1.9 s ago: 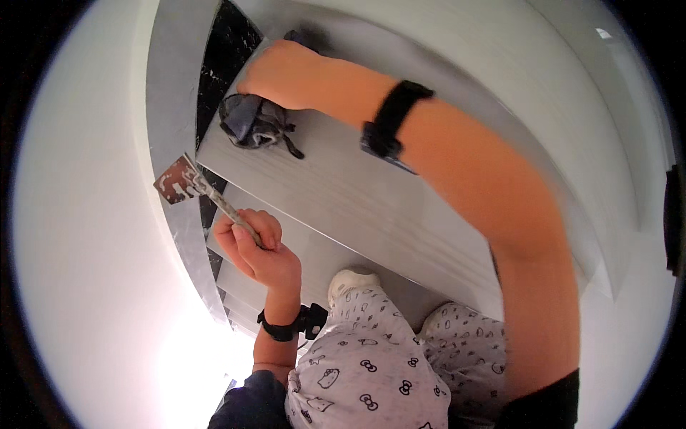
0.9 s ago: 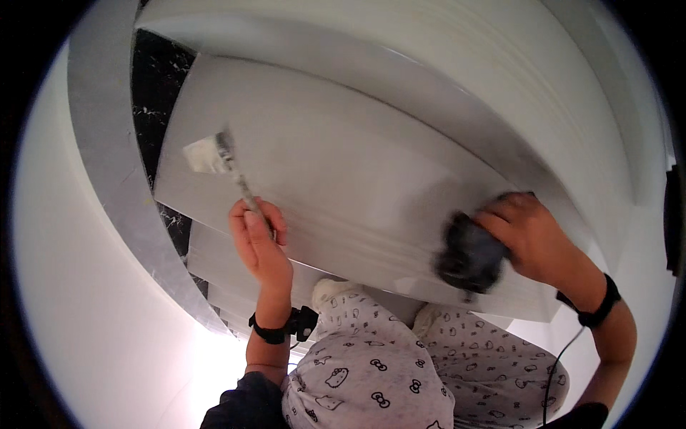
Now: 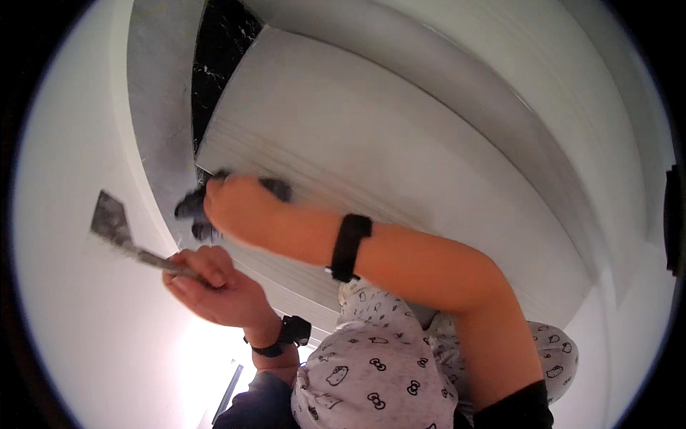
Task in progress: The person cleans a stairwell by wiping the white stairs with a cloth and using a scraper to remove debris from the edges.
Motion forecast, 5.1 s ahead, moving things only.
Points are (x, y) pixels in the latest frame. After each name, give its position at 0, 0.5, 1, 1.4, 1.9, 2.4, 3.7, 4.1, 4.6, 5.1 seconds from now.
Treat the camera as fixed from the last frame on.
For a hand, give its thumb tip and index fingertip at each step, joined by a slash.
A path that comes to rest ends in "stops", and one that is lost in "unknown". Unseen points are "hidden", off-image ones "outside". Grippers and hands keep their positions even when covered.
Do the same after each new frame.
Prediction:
dark gray cloth: (209, 202) (232, 148) (448, 224) (546, 287) (533, 242) (284, 97) (516, 259) (507, 262) (502, 260) (539, 297)
metal scraper: (137, 251) (134, 250) (252, 174) (364, 184) (374, 192) (221, 244) (351, 220) (365, 217) (380, 216) (354, 229)
left hand: (172, 279)/(182, 254) (160, 282)/(175, 260) (266, 223)/(288, 204) (375, 221)/(379, 209) (372, 231)/(375, 216) (247, 271)/(255, 252) (340, 241)/(341, 224) (352, 218)/(358, 210) (363, 213)/(375, 212) (333, 238)/(344, 232)
right hand: (228, 216)/(227, 207) (234, 131)/(217, 128) (458, 244)/(441, 243) (547, 299)/(539, 295) (548, 244)/(536, 241) (288, 80)/(271, 81) (516, 259)/(520, 260) (509, 261)/(510, 263) (506, 257)/(507, 250) (543, 299)/(550, 297)

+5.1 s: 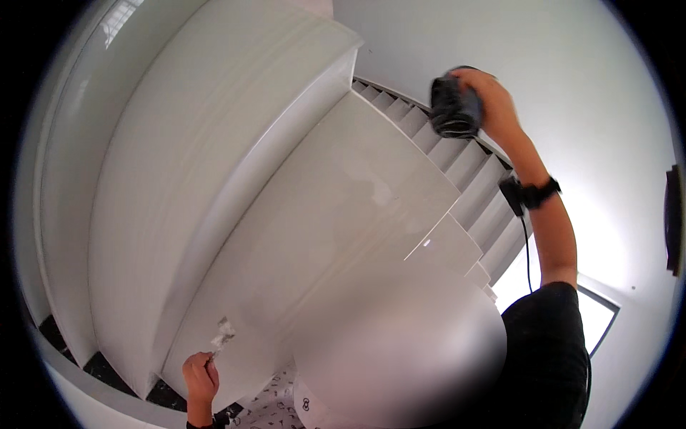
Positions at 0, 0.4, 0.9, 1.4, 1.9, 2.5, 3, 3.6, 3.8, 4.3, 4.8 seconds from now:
dark gray cloth: (456, 105) (361, 213) (410, 201) (436, 180) (305, 203) (413, 152) (272, 214) (467, 115) (416, 196) (284, 272) (295, 214)
metal scraper: (219, 343) (226, 332) (234, 316) (244, 304) (251, 299) (258, 295) (258, 302) (256, 305) (250, 300) (242, 304) (242, 296)
left hand: (211, 364)/(208, 356) (220, 353)/(218, 346) (225, 336)/(224, 329) (236, 323)/(235, 315) (244, 319)/(243, 314) (250, 315)/(250, 308) (253, 320)/(249, 312) (251, 325)/(249, 314) (248, 321)/(244, 310) (251, 322)/(247, 309) (250, 311)/(248, 300)
right hand: (466, 97)/(461, 83) (372, 241)/(366, 228) (414, 214)/(413, 206) (449, 176)/(447, 169) (314, 191)/(306, 186) (435, 139)/(428, 126) (305, 187)/(275, 184) (490, 130)/(496, 109) (450, 213)/(454, 171) (304, 260)/(278, 239) (315, 234)/(293, 224)

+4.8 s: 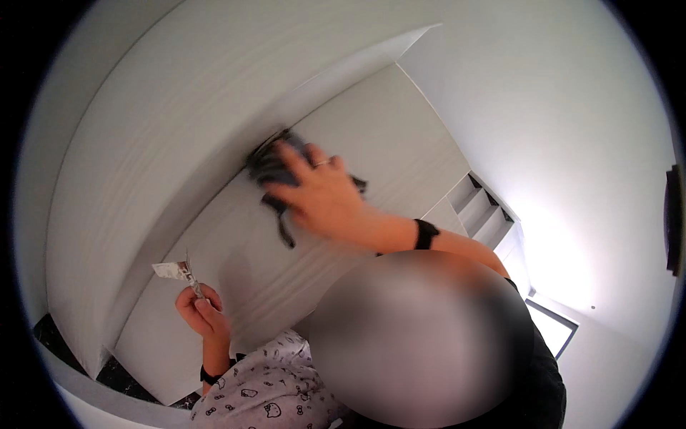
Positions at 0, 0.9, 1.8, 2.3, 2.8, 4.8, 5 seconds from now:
dark gray cloth: (284, 169) (287, 262) (483, 188) (417, 265) (359, 308) stops
metal scraper: (190, 278) (197, 270) (227, 266) (261, 275) (234, 287) (157, 309) (156, 308)
left hand: (199, 300)/(197, 285) (199, 296)/(198, 282) (216, 298)/(211, 288) (242, 299)/(244, 293) (224, 313)/(220, 305) (161, 319)/(155, 307) (160, 315)/(153, 305)
right hand: (296, 208)/(271, 191) (314, 282)/(284, 285) (480, 197)/(486, 174) (430, 284)/(425, 273) (246, 279)/(221, 272) (164, 306)/(154, 301) (163, 307)/(151, 303)

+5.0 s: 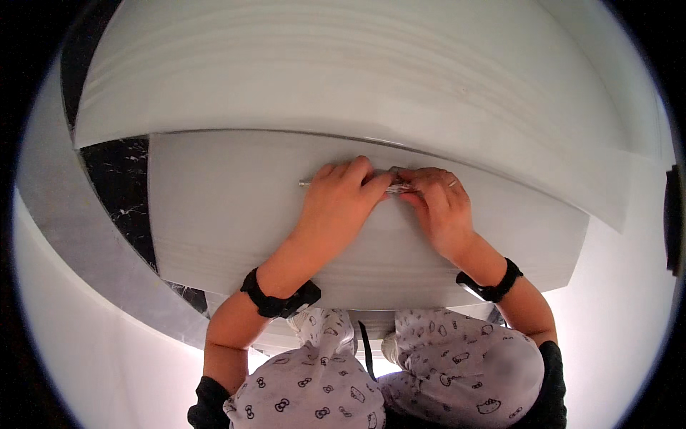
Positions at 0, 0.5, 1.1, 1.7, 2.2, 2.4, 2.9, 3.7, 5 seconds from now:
metal scraper: (391, 187) (394, 180) (390, 181) (380, 178) (373, 162) (370, 175) (354, 167) (292, 238) (194, 240)
left hand: (383, 197)/(385, 179) (387, 190)/(388, 175) (380, 188)/(379, 175) (367, 185)/(368, 173) (361, 178)/(365, 165) (357, 184)/(358, 173) (345, 179)/(341, 168) (298, 270)/(295, 246) (210, 275)/(190, 256)
right hand: (405, 196)/(411, 182) (408, 191)/(414, 174) (405, 187)/(411, 174) (395, 183)/(404, 172) (390, 173)/(398, 162) (387, 182)/(395, 172) (370, 172)/(382, 164) (321, 239)/(303, 229) (192, 236)/(189, 207)

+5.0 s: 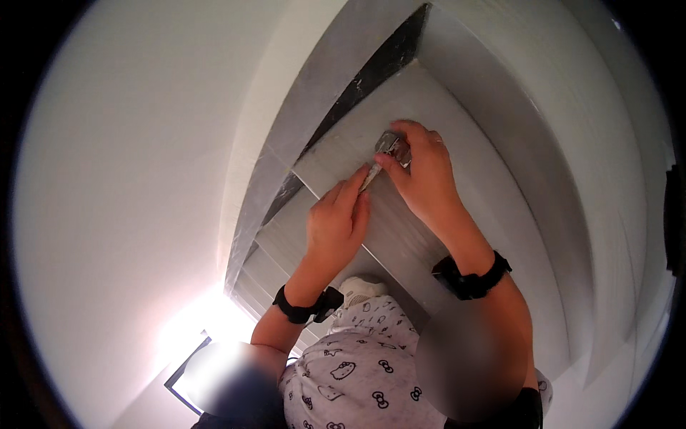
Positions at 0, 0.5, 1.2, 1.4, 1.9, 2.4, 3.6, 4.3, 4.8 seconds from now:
metal scraper: (381, 161) (377, 164) (369, 158) (367, 155) (368, 153) (357, 155) (351, 136) (342, 145) (367, 138)
left hand: (365, 198)/(366, 169) (359, 194)/(366, 159) (356, 191)/(361, 155) (351, 191)/(359, 152) (355, 184)/(361, 151) (346, 177)/(349, 148) (340, 163)/(346, 136) (332, 169)/(337, 143) (353, 162)/(361, 137)
right hand: (382, 157)/(397, 134) (381, 180)/(386, 144) (382, 169)/(380, 144) (381, 163)/(378, 141) (382, 162)/(380, 138) (369, 158)/(371, 139) (364, 140)/(366, 128) (353, 149)/(355, 130) (380, 143)/(380, 135)

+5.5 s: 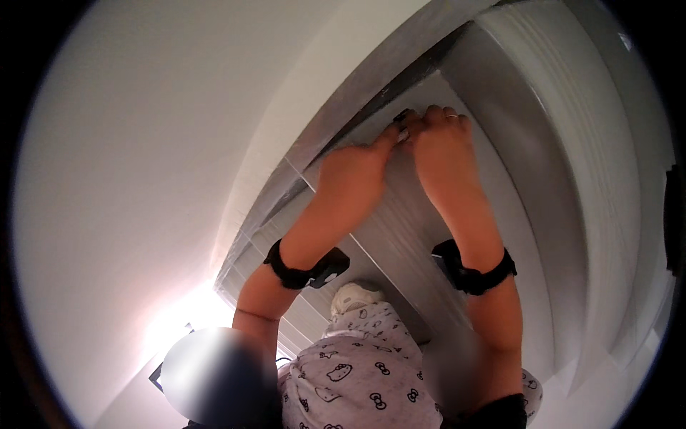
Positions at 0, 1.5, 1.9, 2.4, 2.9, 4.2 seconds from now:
metal scraper: (402, 129) (423, 102) (429, 90) (442, 107) (413, 92) (318, 123)
left hand: (386, 153)/(395, 128) (407, 124)/(414, 104) (408, 118)/(421, 90) (418, 134)/(432, 99) (394, 117)/(397, 90) (304, 142)/(309, 115)
right hand: (413, 135)/(414, 126) (440, 110)/(438, 108) (443, 100)/(441, 93) (461, 119)/(460, 99) (537, 354)/(540, 346) (484, 407)/(486, 411)

